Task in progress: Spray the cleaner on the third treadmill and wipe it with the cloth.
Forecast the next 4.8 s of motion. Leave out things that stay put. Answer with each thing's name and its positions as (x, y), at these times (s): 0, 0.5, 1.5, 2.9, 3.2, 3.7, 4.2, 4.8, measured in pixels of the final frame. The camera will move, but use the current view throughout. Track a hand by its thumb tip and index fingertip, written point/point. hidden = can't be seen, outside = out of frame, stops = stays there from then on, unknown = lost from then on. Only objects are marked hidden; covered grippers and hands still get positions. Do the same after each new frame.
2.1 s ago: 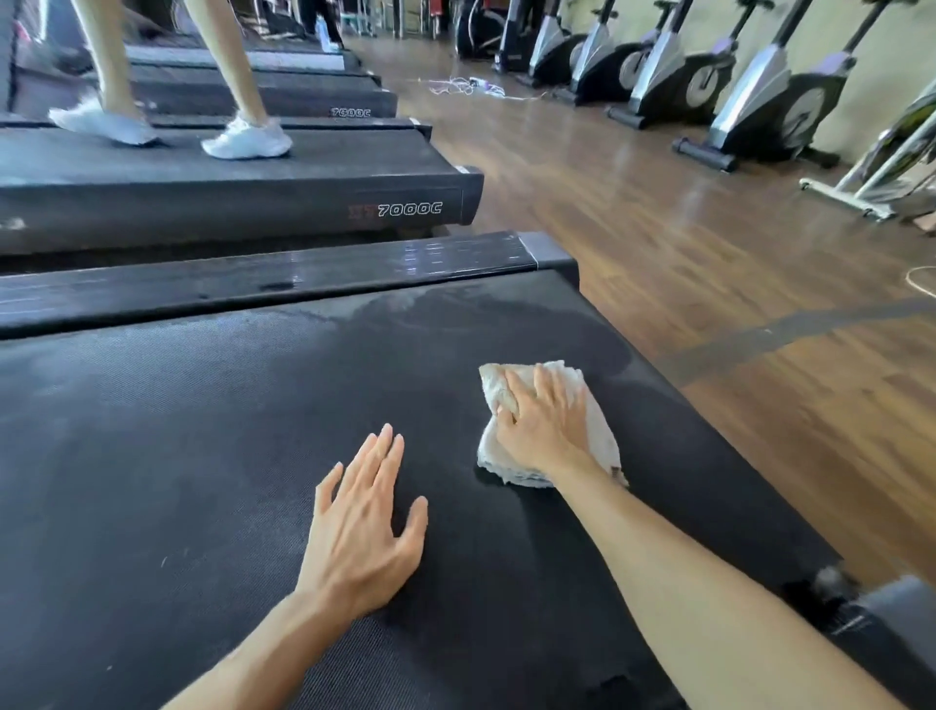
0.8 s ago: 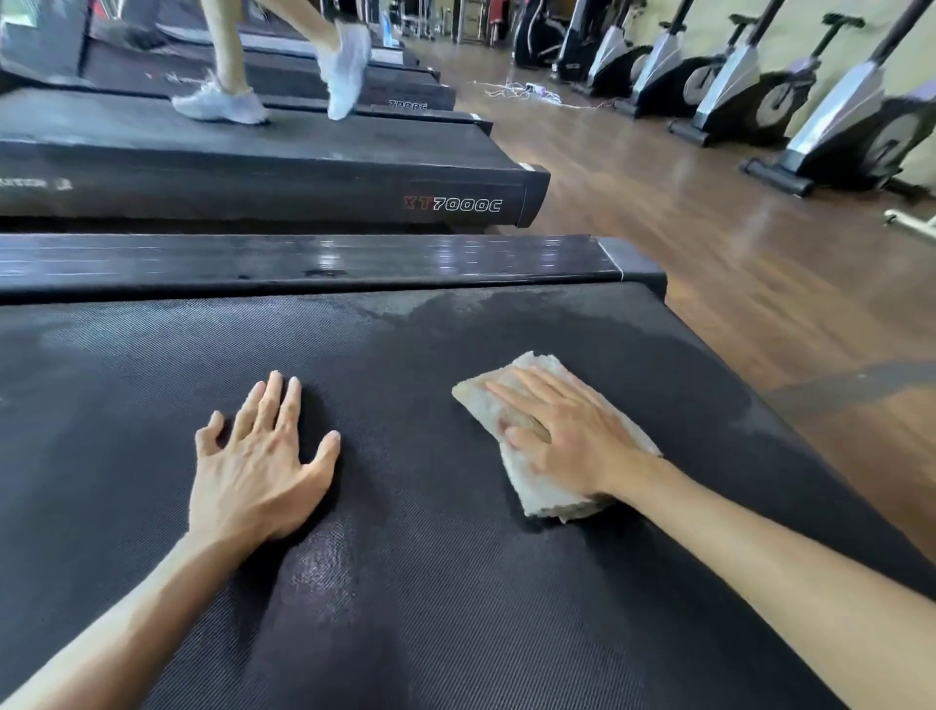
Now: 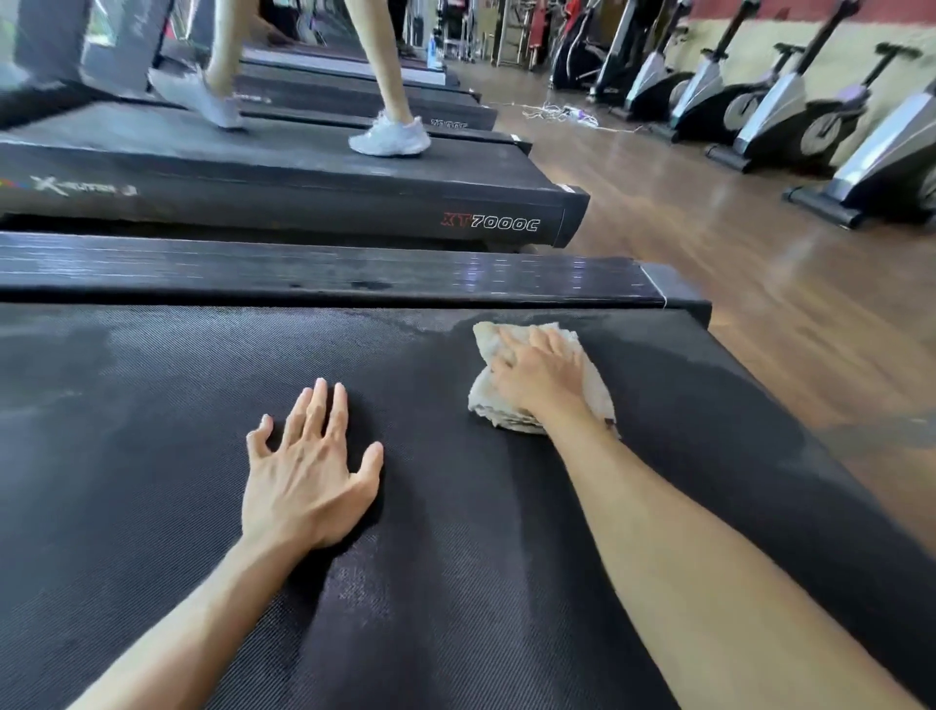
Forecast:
dirty white cleaning cloth: (538, 378) (522, 365) (509, 348) (606, 352) (536, 359) (651, 454) (805, 492) (831, 488)
left hand: (375, 438)/(336, 379) (375, 439)/(328, 378) (374, 439)/(325, 377) (378, 437)/(328, 373) (377, 437)/(331, 375) (564, 452)/(516, 386) (602, 460)/(565, 397) (614, 468)/(567, 400)
right hand: (498, 356)/(499, 333) (486, 343)/(485, 337) (479, 336)/(474, 326) (567, 328)/(575, 313) (504, 361)/(502, 351) (604, 431)/(601, 392) (756, 457)/(750, 415) (790, 449)/(786, 414)

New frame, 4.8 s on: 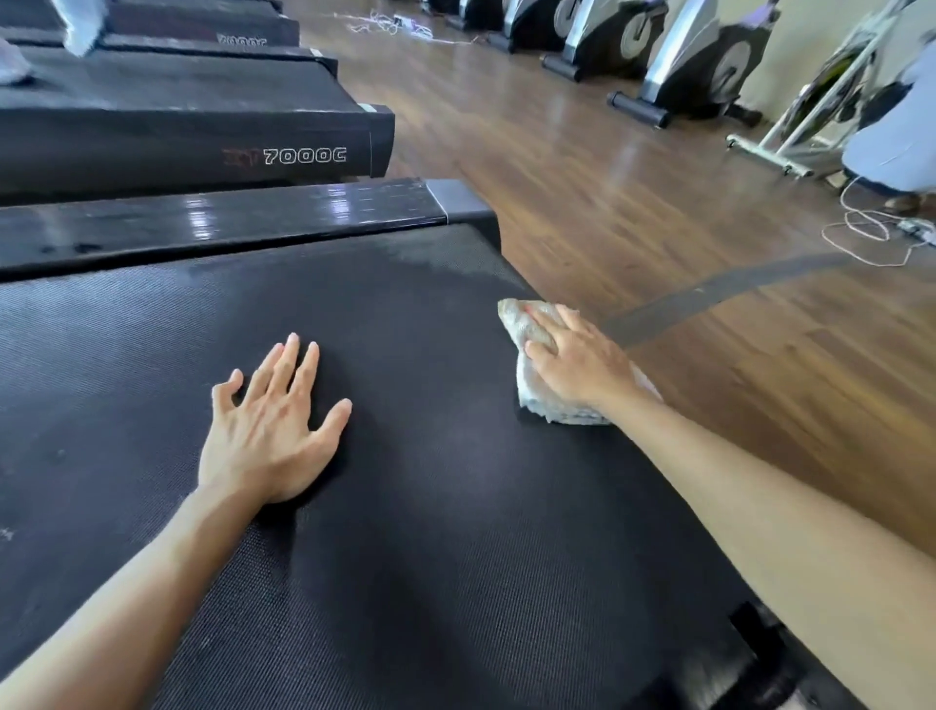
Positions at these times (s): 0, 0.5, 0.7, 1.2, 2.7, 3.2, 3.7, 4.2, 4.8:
dirty white cleaning cloth: (570, 366) (591, 385) (566, 353) (591, 381) (475, 302) (440, 304) (424, 311) (412, 295) (447, 266)
left hand: (343, 399)/(311, 340) (344, 399)/(311, 344) (344, 397)/(310, 341) (345, 397)/(311, 341) (338, 392)/(308, 333) (340, 392)/(312, 332) (345, 389)/(311, 322) stops
right hand: (532, 340)/(536, 308) (554, 356)/(554, 321) (538, 324)/(539, 294) (557, 347)/(561, 317) (433, 284)/(438, 259) (402, 289)/(404, 263) (387, 302)/(379, 283) (374, 291)/(365, 283) (418, 257)/(412, 251)

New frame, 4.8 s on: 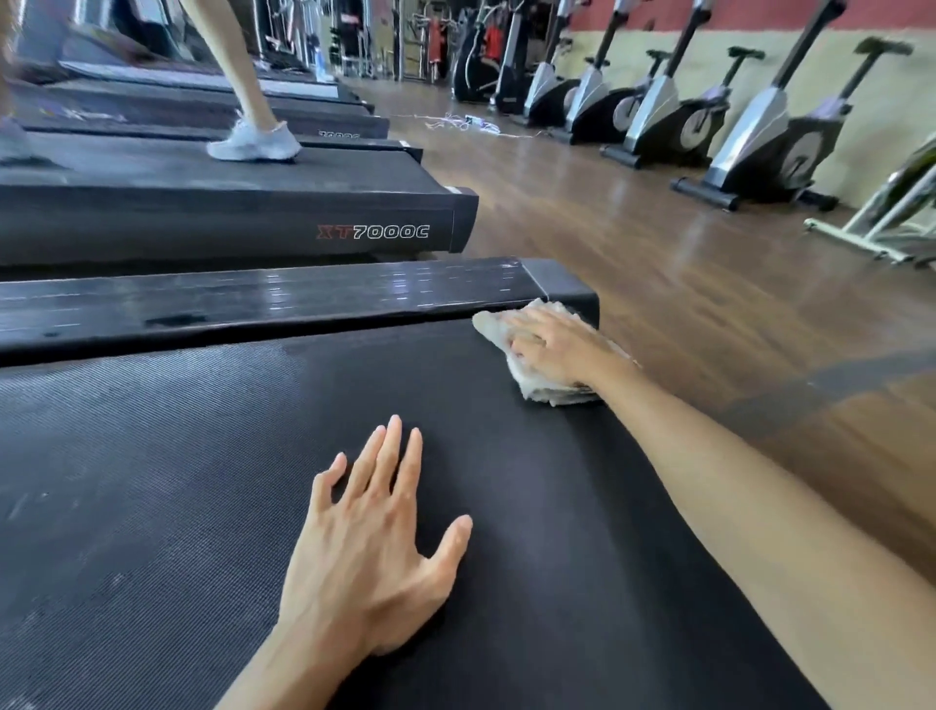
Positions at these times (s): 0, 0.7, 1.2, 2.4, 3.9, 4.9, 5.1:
dirty white cleaning cloth: (553, 353) (555, 340) (633, 433) (529, 445) (199, 558) hidden hidden
left hand: (466, 515)/(415, 418) (465, 515)/(416, 415) (464, 514)/(413, 421) (445, 516)/(369, 420) unknown
right hand: (522, 343)/(512, 334) (527, 315)/(519, 310) (582, 399)/(601, 369) (466, 441)/(468, 400) (72, 564)/(126, 531) unknown

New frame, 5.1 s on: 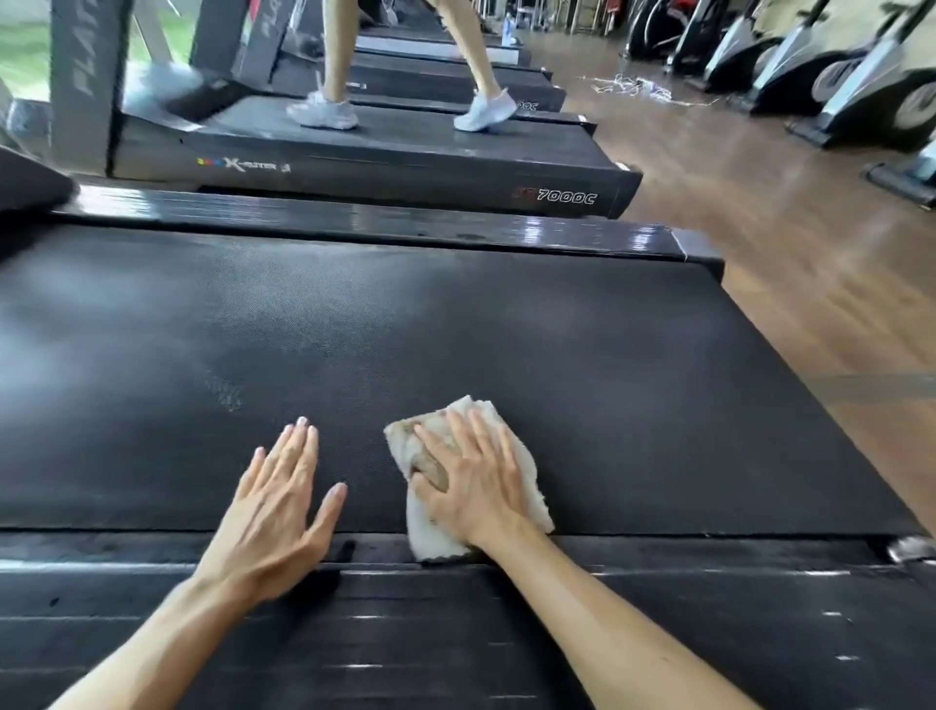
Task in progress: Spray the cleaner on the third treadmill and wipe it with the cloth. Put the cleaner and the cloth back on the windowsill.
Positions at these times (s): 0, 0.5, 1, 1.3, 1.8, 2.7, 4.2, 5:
dirty white cleaning cloth: (465, 477) (557, 481) (317, 446) (171, 432) outside outside (242, 162) hidden
left hand: (338, 488)/(310, 420) (391, 486)/(358, 413) (137, 476)/(105, 418) (4, 469)/outside outside outside outside unknown
right hand: (419, 476)/(423, 427) (518, 471)/(508, 440) (241, 447)/(266, 393) (77, 443)/(99, 387) outside outside (43, 81)/outside unknown

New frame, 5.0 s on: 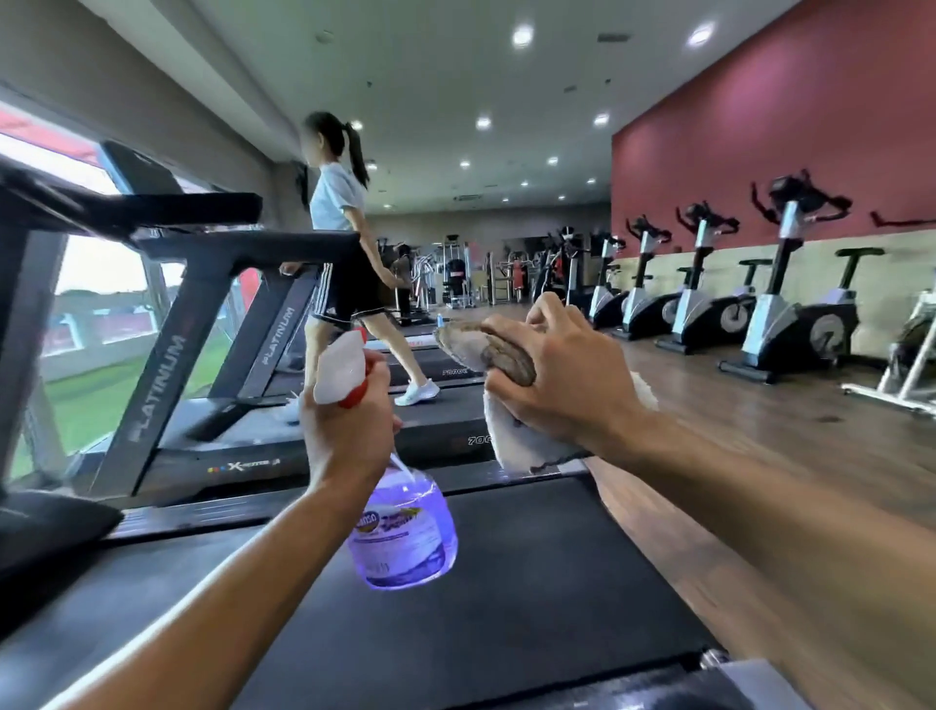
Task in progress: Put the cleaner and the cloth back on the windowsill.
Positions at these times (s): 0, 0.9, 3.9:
dirty white cleaning cloth: (535, 395) (520, 279) hidden
spray bottle of purple cleaner: (385, 477) (437, 322) hidden
left hand: (376, 364)/(379, 359) (435, 267)/(439, 267) unknown
right hand: (483, 367)/(490, 317) (501, 260)/(499, 242) unknown

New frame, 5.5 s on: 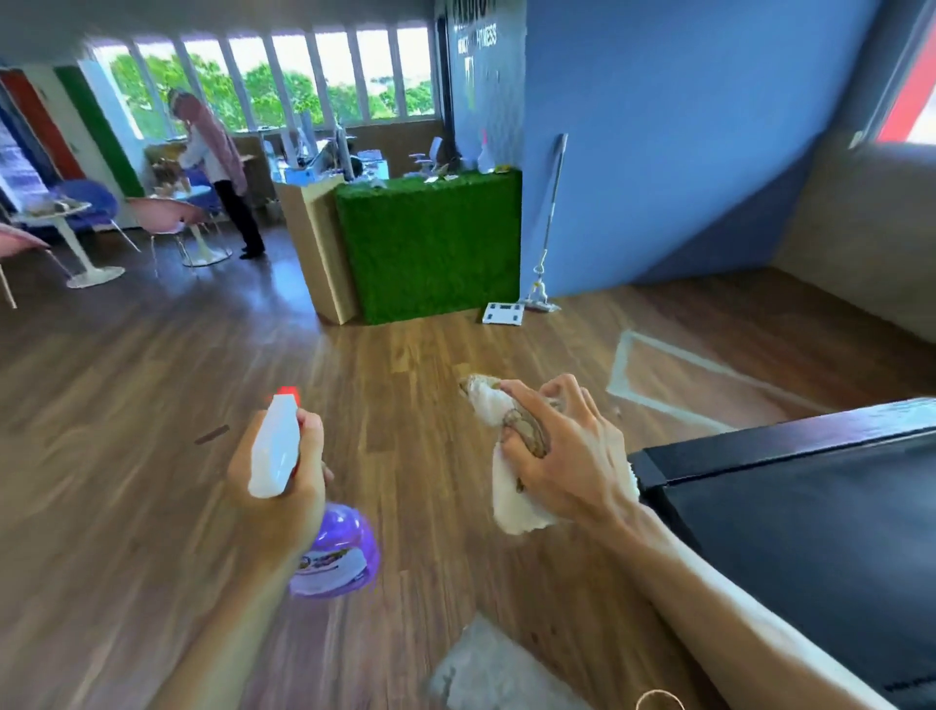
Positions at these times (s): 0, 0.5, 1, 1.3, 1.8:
dirty white cleaning cloth: hidden (555, 246) (581, 190) (615, 164) (705, 138)
spray bottle of purple cleaner: hidden (448, 260) (504, 191) (552, 169) (641, 149)

